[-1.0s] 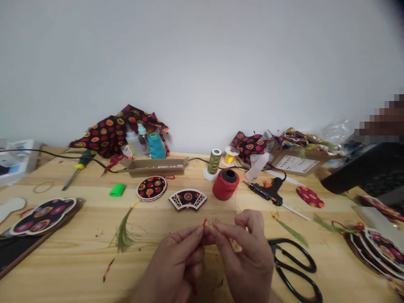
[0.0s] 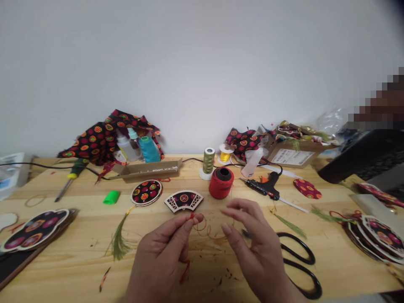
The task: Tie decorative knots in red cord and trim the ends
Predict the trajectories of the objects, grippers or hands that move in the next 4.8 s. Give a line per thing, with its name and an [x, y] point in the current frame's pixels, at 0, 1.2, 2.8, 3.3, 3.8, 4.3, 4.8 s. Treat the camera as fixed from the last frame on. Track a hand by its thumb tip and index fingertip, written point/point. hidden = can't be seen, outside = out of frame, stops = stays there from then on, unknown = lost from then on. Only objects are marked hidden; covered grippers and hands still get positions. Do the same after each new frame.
red cord: [188, 257] [215, 242] [212, 241] [204, 259] [201, 258] [203, 290] [201, 292]
black scissors: [294, 259] [294, 259] [294, 259] [294, 259] [294, 259] [294, 259] [276, 248]
left hand: [195, 220]/[199, 218] [215, 239]/[222, 251] [217, 257]/[215, 275] [209, 239]/[213, 242] [210, 234]/[211, 236] [210, 240]/[214, 247] [202, 239]/[207, 244]
right hand: [230, 228]/[222, 217] [215, 232]/[219, 242] [219, 266]/[224, 288] outside unknown

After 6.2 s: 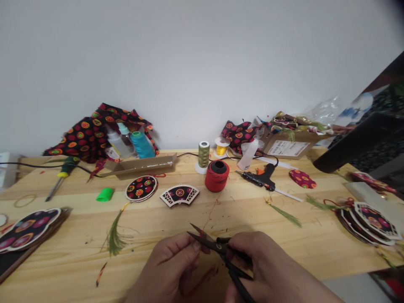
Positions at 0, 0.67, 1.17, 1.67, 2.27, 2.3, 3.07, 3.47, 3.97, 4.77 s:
red cord: [202, 280] [204, 278] [190, 266] [191, 270] [196, 274] [196, 274] [195, 280] [193, 279] [194, 271] [197, 276]
black scissors: [229, 257] [232, 258] [231, 288] [272, 246] [276, 239] stops
green tassel: [285, 214] [285, 214] [285, 214] [285, 214] [275, 205] [275, 204] [300, 214] stops
left hand: [206, 242]/[211, 251] [206, 242]/[208, 257] [192, 222]/[199, 228] [197, 233]/[197, 238] [199, 236]/[199, 249] [199, 236]/[199, 249] [196, 238]/[199, 252] [192, 236]/[197, 249] [198, 215]/[206, 213] [201, 221]/[207, 216]
right hand: [234, 290]/[236, 282] [237, 287]/[246, 289] outside [266, 260]/[277, 267] [279, 205]/[277, 210] [279, 204]/[276, 208] [232, 202]/[229, 206] [228, 203]/[223, 208] [202, 223]/[203, 231] [201, 223]/[200, 229]

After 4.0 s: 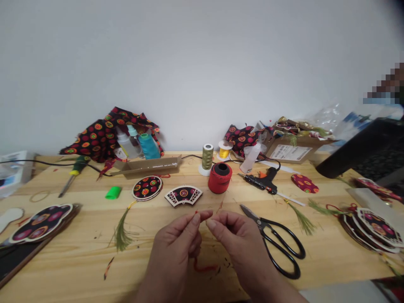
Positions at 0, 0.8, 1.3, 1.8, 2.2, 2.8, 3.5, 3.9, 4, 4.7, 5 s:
red cord: [198, 267] [201, 271] [201, 269] [202, 265] [202, 263] [213, 207] [214, 199] [218, 201] [218, 203] [225, 207] [218, 238]
left hand: [202, 214]/[210, 213] [205, 219]/[211, 216] [209, 220]/[213, 231] [218, 222]/[216, 238] [216, 219]/[215, 234] [215, 209]/[219, 215] [213, 199]/[217, 209] [215, 205]/[216, 217] [216, 205]/[217, 217] [223, 222]/[228, 238] [223, 224]/[224, 232]
right hand: [206, 221]/[207, 229] [205, 221]/[204, 227] [214, 223]/[216, 200] [214, 222]/[203, 221] [212, 216]/[208, 219] [220, 190]/[219, 197] [229, 179]/[225, 187] [220, 201]/[212, 196] [221, 200]/[218, 203] [231, 204]/[238, 219] [228, 244]/[235, 265]

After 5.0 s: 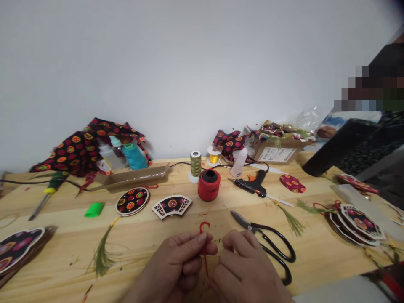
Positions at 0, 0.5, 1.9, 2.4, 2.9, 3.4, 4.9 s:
red cord: [205, 252] [204, 252] [179, 269] [176, 272] [181, 278] [192, 232] [167, 280]
black scissors: [265, 240] [265, 240] [258, 238] [248, 249] [237, 256] [232, 251] [240, 286]
left hand: [210, 236]/[211, 245] [209, 225]/[210, 230] [195, 225]/[200, 226] [188, 227]/[193, 230] [189, 228]/[196, 231] [191, 234]/[196, 241] [173, 221]/[177, 222]
right hand: [215, 259]/[223, 280] [213, 272]/[223, 281] [268, 244]/[258, 239] [246, 263]/[241, 249] [223, 259]/[226, 274] [221, 251]/[219, 268] [256, 302]/[261, 302]

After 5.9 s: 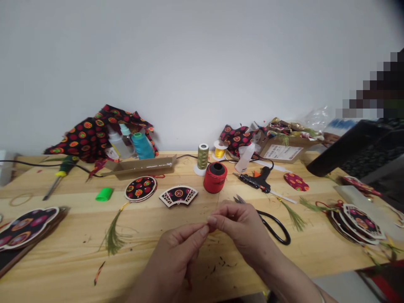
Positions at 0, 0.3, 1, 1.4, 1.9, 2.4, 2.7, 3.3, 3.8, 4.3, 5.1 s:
red cord: [207, 226] [211, 225] [221, 233] [222, 244] [210, 232] [193, 239] [189, 238] [187, 243] [185, 237] [192, 232] [200, 231]
left hand: [209, 225]/[214, 232] [207, 236]/[210, 241] [193, 241]/[197, 222] [225, 243]/[227, 221] [214, 231]/[217, 246] [196, 211]/[198, 218] [191, 213]/[194, 220] [192, 216]/[194, 223] [190, 214]/[196, 212] [199, 218]/[202, 212] [206, 224]/[209, 219]
right hand: [209, 218]/[211, 227] [226, 196]/[234, 207] [232, 209]/[238, 221] [221, 224]/[228, 241] [226, 208]/[226, 220] [216, 218]/[216, 219] [210, 215]/[210, 213] [277, 99]/[263, 109] [207, 209]/[208, 221] [195, 229]/[196, 234] [206, 234]/[201, 242]

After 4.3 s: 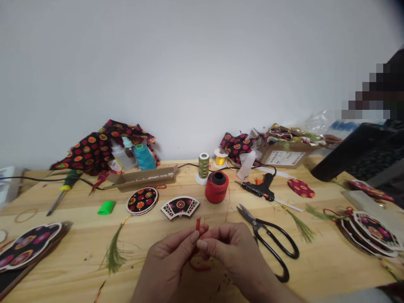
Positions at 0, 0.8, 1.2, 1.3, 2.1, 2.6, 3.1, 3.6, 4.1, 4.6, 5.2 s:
red cord: [194, 248] [203, 246] [196, 253] [198, 253] [210, 245] [198, 241] [191, 232] [182, 231] [181, 239] [211, 255] [208, 244]
left hand: [202, 232]/[205, 226] [208, 239]/[212, 233] [206, 234]/[210, 229] [208, 235]/[211, 230] [214, 245]/[218, 260] [199, 231]/[202, 221] [191, 230]/[193, 212] [169, 226]/[168, 230] [157, 239]/[154, 249] unknown
right hand: [198, 245]/[198, 251] [210, 250]/[204, 259] [213, 241]/[207, 230] [211, 238]/[207, 228] [210, 233]/[211, 240] [207, 224]/[194, 219] [195, 244]/[183, 245] [211, 226]/[208, 232] [219, 215]/[219, 220] [214, 246]/[215, 258] [215, 237]/[213, 245]

